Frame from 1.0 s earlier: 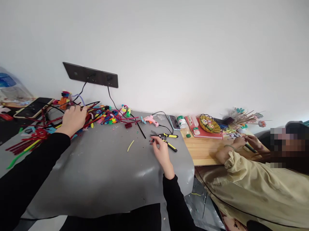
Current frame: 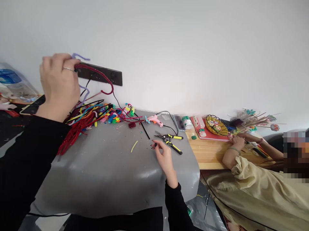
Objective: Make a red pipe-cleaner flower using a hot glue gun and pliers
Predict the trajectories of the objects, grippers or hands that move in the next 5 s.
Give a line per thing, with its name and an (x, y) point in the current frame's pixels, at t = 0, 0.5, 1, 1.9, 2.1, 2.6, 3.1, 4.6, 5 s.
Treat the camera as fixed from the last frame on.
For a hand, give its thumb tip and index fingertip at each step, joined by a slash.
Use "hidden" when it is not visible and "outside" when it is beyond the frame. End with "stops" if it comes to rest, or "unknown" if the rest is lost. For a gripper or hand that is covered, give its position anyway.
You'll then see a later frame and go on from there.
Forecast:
dark red pipe cleaner: (100, 74) (96, 91) (113, 90) (138, 105) (137, 101) (135, 102) (134, 102) (144, 117) (143, 116)
lavender pipe cleaner: (83, 83) (87, 104) (90, 111) stops
left hand: (75, 72)/(79, 61) (81, 90)/(86, 87) (96, 95)/(102, 93) (129, 111)/(127, 117) (129, 112)/(128, 115) (132, 115)/(130, 118) (133, 115)/(132, 117) (137, 124)/(136, 126) (138, 125)/(139, 128)
right hand: (157, 146)/(152, 142) (159, 152)/(154, 148) (151, 139)/(147, 134) (146, 107)/(143, 112) (145, 109)/(144, 111) (139, 111)/(138, 113) (136, 112)/(136, 116) (149, 110)/(148, 113) (147, 110)/(146, 109)

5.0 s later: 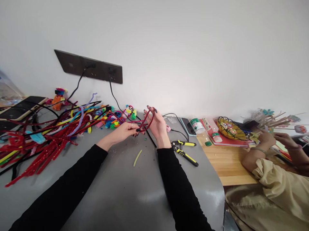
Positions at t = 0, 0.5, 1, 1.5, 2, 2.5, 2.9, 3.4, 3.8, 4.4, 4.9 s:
dark red pipe cleaner: (149, 118) (146, 116) (151, 119) (151, 120) (150, 120) (151, 119) (152, 120) (152, 121) (151, 122) (141, 129) (145, 123)
left hand: (143, 130)/(143, 133) (140, 125)/(140, 127) (143, 131)/(145, 134) (145, 134)/(146, 138) (146, 131)/(145, 136) (145, 130)/(147, 132) (143, 130)/(146, 132) (142, 131)/(142, 139) (143, 132)/(142, 139) (143, 128)/(143, 134) (145, 131)/(139, 136)
right hand: (154, 111)/(152, 110) (154, 111)/(153, 114) (158, 111)/(157, 111) (157, 111)/(157, 109) (158, 110)/(158, 109) (159, 109)/(160, 106) (159, 109)/(160, 108) (159, 109)/(161, 109) (159, 109)/(159, 110) (143, 114)/(145, 114) (148, 112)/(149, 112)

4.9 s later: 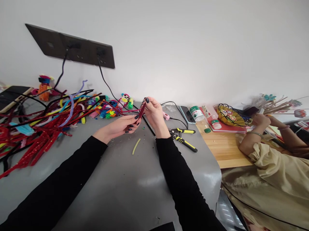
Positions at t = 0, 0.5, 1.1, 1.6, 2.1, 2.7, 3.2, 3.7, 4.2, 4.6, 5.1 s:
dark red pipe cleaner: (141, 111) (143, 110) (145, 109) (143, 111) (142, 108) (144, 109) (137, 100) (141, 105) stops
left hand: (141, 119)/(136, 125) (140, 117)/(139, 123) (137, 118)/(137, 122) (137, 120)/(137, 124) (133, 114)/(135, 112) (133, 115)/(136, 116) (131, 110)/(131, 117) (132, 113)/(133, 118) (137, 113)/(133, 121) (136, 115)/(135, 117) (139, 117)/(135, 122)
right hand: (144, 98)/(146, 99) (147, 98)/(148, 99) (151, 97)/(153, 98) (148, 98)/(149, 98) (152, 97)/(154, 99) (156, 98)/(158, 100) (142, 99)/(145, 96) (138, 100)/(139, 107) (139, 102)/(141, 109) stops

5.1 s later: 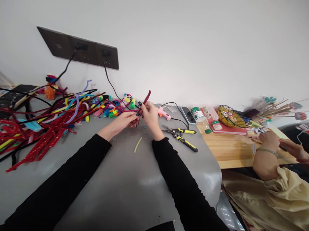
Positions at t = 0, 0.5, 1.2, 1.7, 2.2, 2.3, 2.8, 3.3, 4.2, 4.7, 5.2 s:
right hand: (141, 103)/(143, 109) (138, 105)/(140, 108) (138, 106)/(138, 105) (139, 102)/(140, 104) (140, 100)/(140, 103) (142, 100)/(141, 102) (142, 100)/(142, 102) (142, 100)/(141, 102) (140, 101)/(139, 103) (145, 98)/(142, 101) (146, 97)/(141, 100)

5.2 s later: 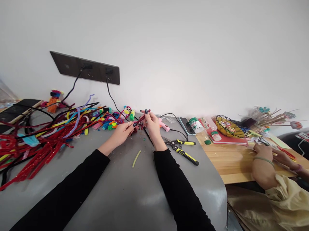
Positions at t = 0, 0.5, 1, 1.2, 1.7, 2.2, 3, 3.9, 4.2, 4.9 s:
dark red pipe cleaner: (141, 119) (142, 123) (142, 126) (142, 123) (143, 119) (144, 120) (141, 119) (144, 121) (138, 123) (137, 126)
left hand: (137, 124)/(132, 131) (140, 129)/(137, 136) (141, 133)/(138, 139) (139, 128)/(137, 134) (139, 126)/(137, 133) (137, 127)/(137, 130) (133, 123)/(133, 131) (136, 125)/(137, 128) (135, 126)/(137, 127) (138, 128)/(134, 132)
right hand: (145, 110)/(140, 112) (149, 111)/(142, 116) (149, 111)/(144, 116) (151, 108)/(145, 115) (147, 110)/(142, 115) (149, 109)/(145, 115) (148, 109)/(144, 117) (150, 108)/(144, 115) (140, 112)/(136, 119) (137, 114)/(141, 123)

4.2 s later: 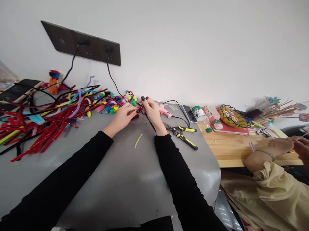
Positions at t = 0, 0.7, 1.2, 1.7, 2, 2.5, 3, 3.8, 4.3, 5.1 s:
dark red pipe cleaner: (140, 108) (138, 111) (139, 110) (136, 105) (133, 108) (129, 103) (126, 103) (135, 108) (128, 104) (129, 105)
left hand: (137, 111)/(139, 112) (140, 112)/(136, 117) (140, 112)/(135, 117) (133, 103)/(132, 108) (129, 109)/(128, 112) (130, 102)/(128, 101) (134, 105)/(131, 106) (137, 107)/(138, 108) (126, 100)/(128, 102) (131, 106)/(132, 105)
right hand: (142, 96)/(138, 104) (139, 98)/(142, 107) (141, 97)/(142, 106) (140, 98)/(143, 103) (136, 112)/(139, 111) (136, 107)/(137, 111) (133, 108)/(134, 110) (137, 107)/(137, 109) (135, 102)/(135, 104) (135, 104)/(135, 106)

